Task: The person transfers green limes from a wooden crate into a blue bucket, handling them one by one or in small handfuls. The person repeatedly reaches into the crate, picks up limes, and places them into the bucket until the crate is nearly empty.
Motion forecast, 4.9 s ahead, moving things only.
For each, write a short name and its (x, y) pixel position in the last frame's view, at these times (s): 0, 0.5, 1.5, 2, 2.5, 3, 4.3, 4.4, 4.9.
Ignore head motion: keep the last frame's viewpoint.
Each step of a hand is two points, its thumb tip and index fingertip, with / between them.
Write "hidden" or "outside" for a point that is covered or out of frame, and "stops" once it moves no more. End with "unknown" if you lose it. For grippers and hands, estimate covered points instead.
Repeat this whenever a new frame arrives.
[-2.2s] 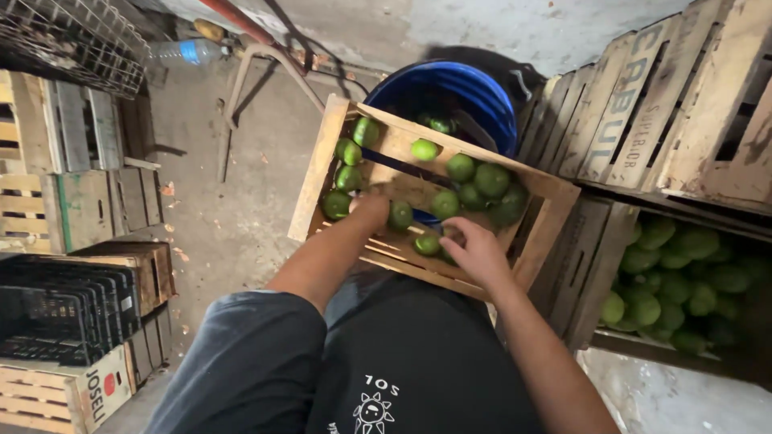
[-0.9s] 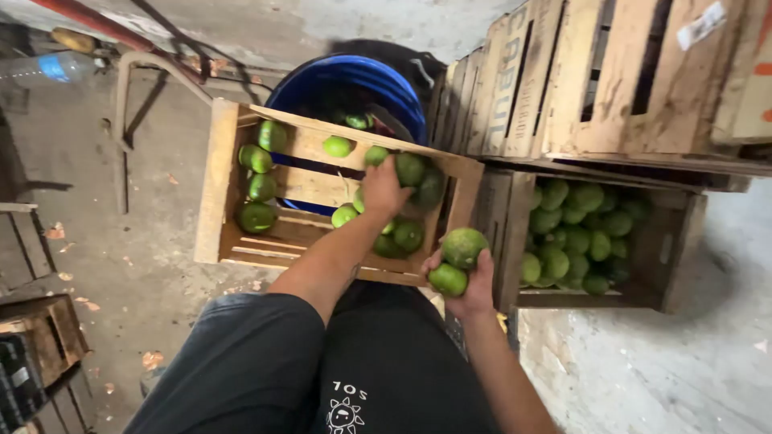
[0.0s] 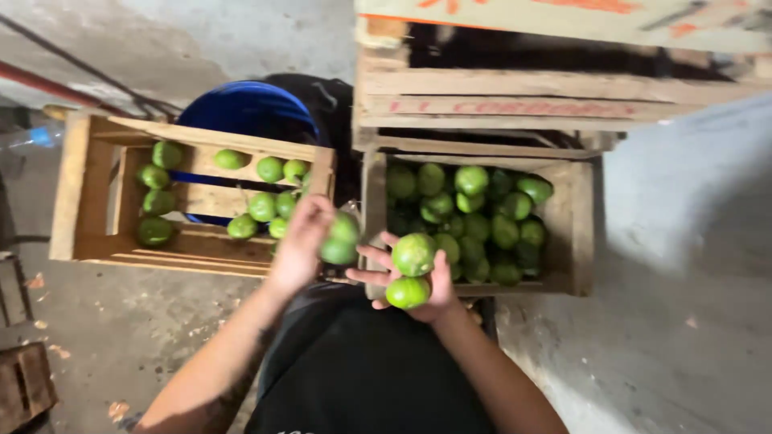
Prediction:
large dark green lime: (339, 237) (427, 252) hidden hidden hidden hidden hidden hidden hidden
plump green lime: (263, 206) (263, 206) (263, 204) (266, 240) (298, 262) (320, 222) (524, 258) hidden hidden
dark glossy lime: hidden (285, 202) (285, 202) (285, 202) (285, 202) (287, 200) (459, 248) (465, 264) (393, 253)
left hand: (331, 215)/(335, 208) (410, 258)/(416, 234) (271, 209)/(279, 197) (255, 192)/(255, 207) (268, 187)/(271, 176) (283, 210)/(287, 190) (466, 231)/(455, 225) (469, 247)/(460, 239) (387, 243)/(388, 233)
right hand: (445, 250)/(382, 234) (510, 253)/(508, 230) (306, 229)/(303, 207) (269, 220)/(270, 225) (304, 232)/(299, 226) (337, 194)/(313, 199) (499, 274)/(517, 235) (467, 288)/(493, 244) (376, 275)/(379, 225)

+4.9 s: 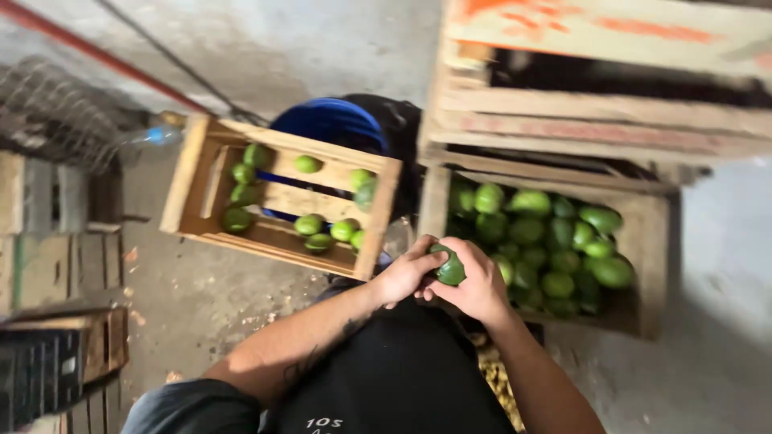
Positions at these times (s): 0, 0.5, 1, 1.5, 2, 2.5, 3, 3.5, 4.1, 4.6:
large round green lime: (236, 219) (236, 219) (238, 217) (284, 216) (369, 215) (337, 230) (318, 239) hidden hidden hidden
green lime: (244, 194) (244, 194) (244, 194) (244, 194) (244, 194) (242, 193) (286, 186) (523, 205) hidden hidden
dark glossy lime: (448, 265) (345, 111) hidden hidden hidden hidden hidden hidden hidden hidden
left hand: (443, 255)/(445, 246) (278, 231)/(281, 223) (255, 203)/(250, 201) (276, 214)/(278, 206) (319, 242)/(331, 229) (266, 207)/(262, 193) (306, 174)/(316, 204) (348, 234)/(336, 228) (349, 266)/(351, 251) (255, 203)/(248, 176)
right hand: (429, 284)/(438, 236) (338, 137)/(340, 119) (326, 195)/(327, 182) (304, 215)/(322, 196) (387, 200)/(381, 193) (344, 204)/(340, 200) (290, 216)/(314, 173) (505, 220)/(538, 194) (588, 237)/(636, 206) (475, 220)/(532, 186)

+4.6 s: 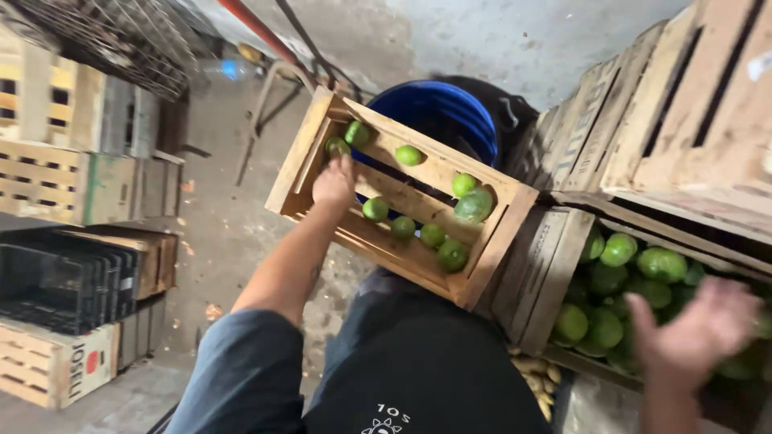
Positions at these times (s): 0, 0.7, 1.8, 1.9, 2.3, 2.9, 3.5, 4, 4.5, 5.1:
large dark green lime: (474, 205) (474, 205) (474, 205) (474, 205) (474, 205) (474, 205) (474, 205) (474, 205) (481, 206) (447, 216)
bright green lime: (338, 148) (414, 210) (535, 258) (531, 277) hidden hidden hidden hidden hidden hidden
oblong green lime: (356, 133) (356, 133) (549, 221) (543, 241) (714, 358) hidden hidden hidden hidden hidden
large bright green lime: (452, 254) hidden (458, 252) (455, 248) (438, 225) (556, 327) (487, 191) hidden hidden hidden
left hand: (349, 189)/(346, 158) (400, 174)/(396, 181) (457, 254)/(465, 251) (460, 252)/(466, 249) (434, 247)/(442, 198) (530, 299)/(561, 298) (489, 208)/(481, 176) (460, 154)/(461, 148) (470, 217)/(484, 202) (426, 203)/(450, 208)
right hand: (632, 300)/(715, 280) (414, 214)/(427, 194) (559, 219)/(539, 203) (557, 238)/(541, 222) (679, 354)/(725, 338) (610, 365)/(623, 339) (497, 301)/(543, 241) (482, 276)/(527, 248) (451, 270)/(482, 239) (402, 242)/(463, 175)

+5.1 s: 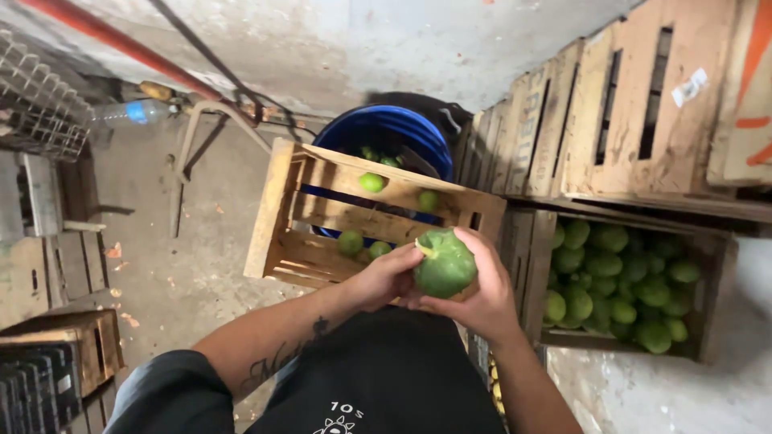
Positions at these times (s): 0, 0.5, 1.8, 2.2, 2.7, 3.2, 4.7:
small light green oval lime: (373, 182) (373, 182) (373, 182) (373, 182) (373, 182) (373, 182) (407, 198)
large dark green lime: (444, 263) (418, 235) hidden hidden hidden hidden hidden
small yellow-green lime: (380, 251) (380, 251) (442, 212) hidden hidden hidden hidden
small deep green lime: (364, 257) hidden (371, 250) (382, 221) (508, 292) hidden hidden
pale green lime: (350, 242) (350, 242) hidden hidden hidden (376, 229) (578, 282)
left hand: (419, 252)/(438, 248) (409, 251)/(420, 269) (385, 244)/(392, 235) (365, 205)/(390, 227) (365, 249)/(356, 242) (381, 208)/(392, 223) (403, 188)/(417, 184)
right hand: (415, 304)/(457, 229) (394, 258)/(437, 198) (441, 219)/(448, 186) (377, 233)/(377, 197) (492, 290)/(512, 270) (553, 327)/(553, 316) (567, 286)/(596, 281)

